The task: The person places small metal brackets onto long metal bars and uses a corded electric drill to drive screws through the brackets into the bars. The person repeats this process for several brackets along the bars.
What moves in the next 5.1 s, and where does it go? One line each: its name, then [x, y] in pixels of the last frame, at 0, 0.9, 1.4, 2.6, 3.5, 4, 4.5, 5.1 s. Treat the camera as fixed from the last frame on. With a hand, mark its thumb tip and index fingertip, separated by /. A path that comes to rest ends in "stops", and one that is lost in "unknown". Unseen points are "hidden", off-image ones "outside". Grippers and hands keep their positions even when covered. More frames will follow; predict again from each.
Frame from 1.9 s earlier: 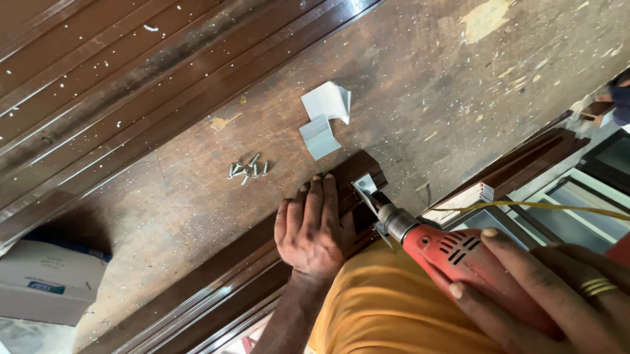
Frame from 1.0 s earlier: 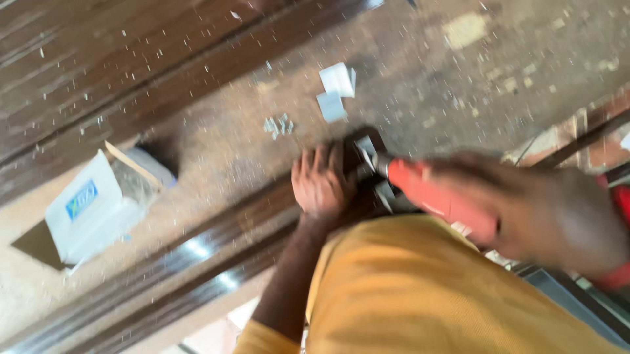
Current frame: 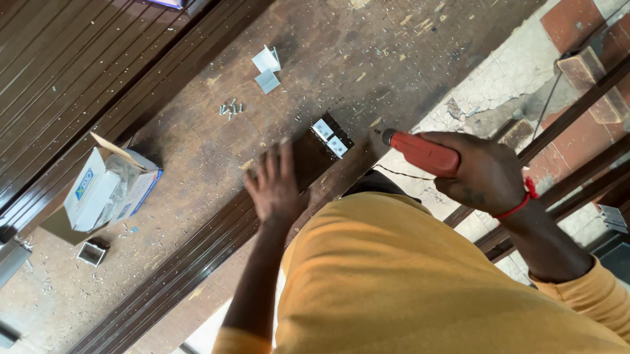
red electric drill: [423, 153] [409, 153] [408, 151] [401, 158] [396, 158] stops
long dark brown metal bar: [202, 239] [244, 183] [248, 181] [286, 147] [280, 140] stops
long dark brown metal bar: [215, 259] [254, 201] [266, 193] [299, 163] [292, 156] stops
small silver angle bracket: [267, 82] [267, 82] [267, 82] [267, 82] [267, 82] [271, 80] [288, 133] [289, 133]
left hand: [307, 193]/[281, 142] [351, 146]/[326, 84] [236, 244]/[194, 204] [277, 196]/[238, 166] [271, 188]/[231, 162] [277, 79]/[272, 78] [276, 153]/[291, 139] [229, 109]/[225, 103]
right hand: [436, 180]/[424, 136] [426, 176]/[404, 136] [428, 174]/[409, 131] [423, 185]/[402, 143] [417, 181]/[392, 140] [422, 173]/[391, 135] stops

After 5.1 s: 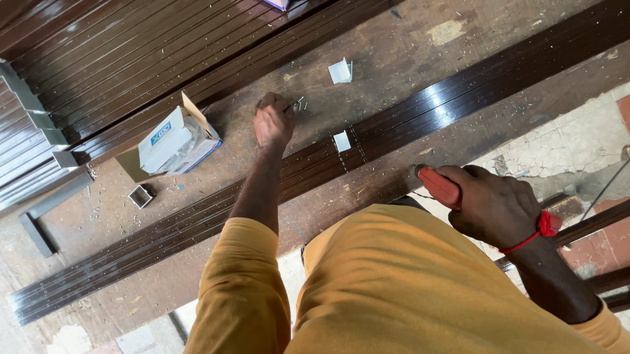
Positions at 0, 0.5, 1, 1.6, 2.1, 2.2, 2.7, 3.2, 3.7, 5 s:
red electric drill: [439, 186] [440, 187] [448, 192] [424, 191] [436, 184] [446, 177] [455, 179] [462, 177] [468, 176] [468, 162]
long dark brown metal bar: [340, 164] [340, 164] [340, 164] [340, 164] [340, 164] [336, 166] [342, 174] [353, 171] stops
small silver screw: hidden [283, 111] [304, 148] [309, 148] [319, 133] [328, 121] [347, 122] [354, 117] [368, 112] [367, 101]
left hand: [294, 108]/[292, 102] [277, 97]/[280, 96] [299, 149]/[301, 146] [300, 148]/[312, 152] [330, 162]/[328, 158] [338, 183]/[322, 168] [325, 189]/[321, 173] [343, 160]/[332, 132] [348, 154]/[340, 136] [354, 155]/[342, 136]
right hand: [456, 210]/[437, 166] [458, 214]/[441, 172] [458, 225]/[455, 170] [432, 228]/[435, 170] [442, 219]/[454, 163] [447, 215]/[465, 158] [452, 218]/[470, 163] [457, 215]/[479, 159] [464, 212]/[488, 159] [465, 199]/[486, 145]

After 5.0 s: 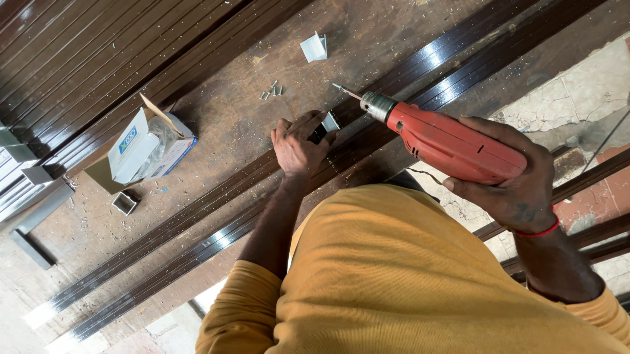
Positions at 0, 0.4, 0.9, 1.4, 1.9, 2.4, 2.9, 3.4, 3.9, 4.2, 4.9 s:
red electric drill: [449, 144] [445, 143] [441, 139] [377, 142] [361, 135] [365, 131] [347, 121] [356, 121] [344, 123] [389, 152] [381, 189]
long dark brown metal bar: [317, 133] [318, 132] [317, 132] [312, 132] [311, 129] [311, 130] [310, 129] [307, 126] [304, 127] [308, 132] [313, 137]
small silver screw: [337, 86] [334, 88] [334, 90] [332, 120] [333, 116] [335, 115] [334, 116] [340, 115] [339, 121] [338, 124] hidden
left hand: [336, 135]/[322, 116] [336, 135]/[322, 116] [337, 134]/[323, 116] [339, 130]/[328, 111] [340, 130]/[331, 109] [340, 128]/[331, 108] [341, 128]/[331, 108] [340, 127]/[331, 109] [341, 127]/[331, 111] [342, 135]/[324, 109] [299, 159]/[288, 134]
right hand: [448, 183]/[467, 124] [443, 181]/[461, 122] [441, 178]/[458, 115] [396, 174]/[373, 118] [386, 162]/[354, 111] [389, 160]/[356, 108] [377, 139]/[335, 103] [412, 148]/[338, 106] [390, 137]/[330, 105] [410, 180]/[392, 126] [384, 214]/[400, 178]

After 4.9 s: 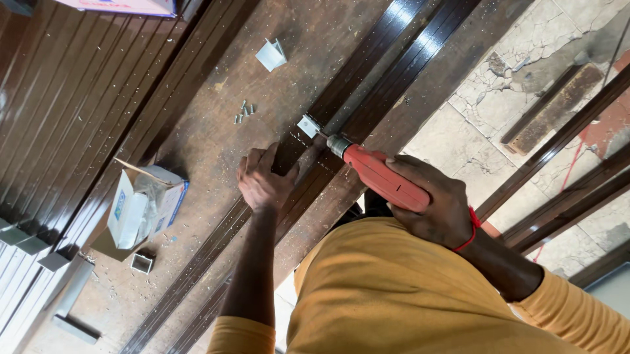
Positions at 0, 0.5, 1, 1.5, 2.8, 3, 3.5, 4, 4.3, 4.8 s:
red electric drill: [382, 177] [378, 181] [380, 177] [381, 181] [411, 174] [418, 162] [381, 160] [350, 158] [338, 155] [323, 156]
long dark brown metal bar: [295, 144] [295, 143] [296, 141] [294, 140] [294, 140] [294, 140] [306, 127] [308, 123] [311, 125] [311, 130]
small silver screw: hidden hidden hidden hidden [297, 156] [286, 129] [319, 122] [315, 125] [318, 122] [312, 125]
left hand: [294, 168]/[275, 146] [291, 167]/[274, 143] [294, 167]/[274, 143] [293, 164]/[273, 141] [285, 162]/[285, 154] [289, 145]/[279, 119] [332, 124]/[296, 104] [331, 128]/[302, 110] [315, 147]/[293, 126] [304, 148]/[298, 132]
right hand: [393, 202]/[397, 160] [387, 211]/[388, 167] [391, 205]/[391, 162] [393, 211]/[390, 167] [437, 209]/[420, 150] [431, 203]/[428, 136] [401, 186]/[378, 135] [377, 175]/[338, 133] [371, 176]/[322, 134] [360, 177]/[300, 139]

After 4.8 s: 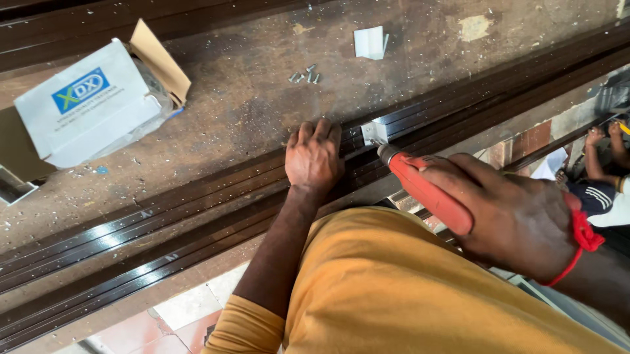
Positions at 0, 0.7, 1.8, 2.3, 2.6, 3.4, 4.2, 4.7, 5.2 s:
red electric drill: [427, 191] [455, 200] [465, 240] [471, 235] [451, 221] [443, 214] [430, 206] [443, 205] [444, 190]
long dark brown metal bar: [351, 138] [347, 134] [347, 134] [347, 134] [348, 135] [351, 136] [347, 141] [350, 153] [351, 150]
small silver screw: hidden hidden [363, 134] [367, 133] [399, 157] [395, 157] [383, 141] [378, 139] [377, 134]
left hand: [332, 149]/[334, 131] [325, 119]/[319, 87] [353, 126]/[364, 129] [360, 129]/[370, 135] [364, 156]/[345, 108] [375, 154]/[353, 119] [330, 162]/[327, 130] [333, 163]/[330, 134] [337, 164]/[332, 133]
right hand: [449, 225]/[422, 167] [471, 225]/[468, 181] [453, 274]/[486, 226] [458, 268]/[492, 222] [444, 252]/[474, 208] [441, 239]/[458, 195] [443, 230]/[430, 183] [466, 236]/[437, 195] [458, 217]/[435, 190]

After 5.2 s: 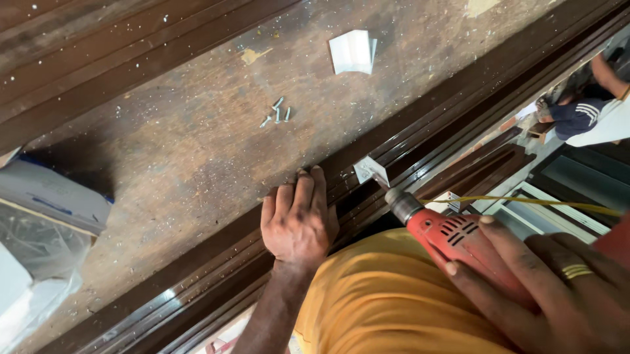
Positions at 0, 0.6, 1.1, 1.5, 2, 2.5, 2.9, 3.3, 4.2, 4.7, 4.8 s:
red electric drill: [468, 254] [459, 243] [449, 255] [478, 300] [439, 237] [439, 241] [448, 235] [446, 233] [439, 231] [433, 229] [437, 235]
long dark brown metal bar: [341, 178] [340, 178] [336, 172] [324, 156] stops
small silver angle bracket: [351, 52] [351, 52] [351, 52] [351, 52] [351, 52] [345, 51] [359, 214] [364, 212] [376, 226] stops
left hand: [327, 199]/[315, 165] [321, 191]/[313, 165] [323, 198]/[312, 163] [308, 180]/[298, 145] [309, 152]/[314, 111] [323, 17]/[294, 1] [332, 196]/[331, 187] [336, 193]/[332, 189] [234, 78]/[240, 71] [266, 65]/[238, 44] [270, 49]/[234, 18]
right hand: [488, 288]/[458, 257] [483, 275]/[446, 245] [476, 282]/[446, 252] [485, 320]/[493, 282] [443, 262]/[444, 222] [440, 261]/[441, 228] [452, 257]/[453, 219] [452, 255]/[448, 218] [443, 258]/[444, 216] [439, 255]/[439, 216] [437, 256]/[444, 221]

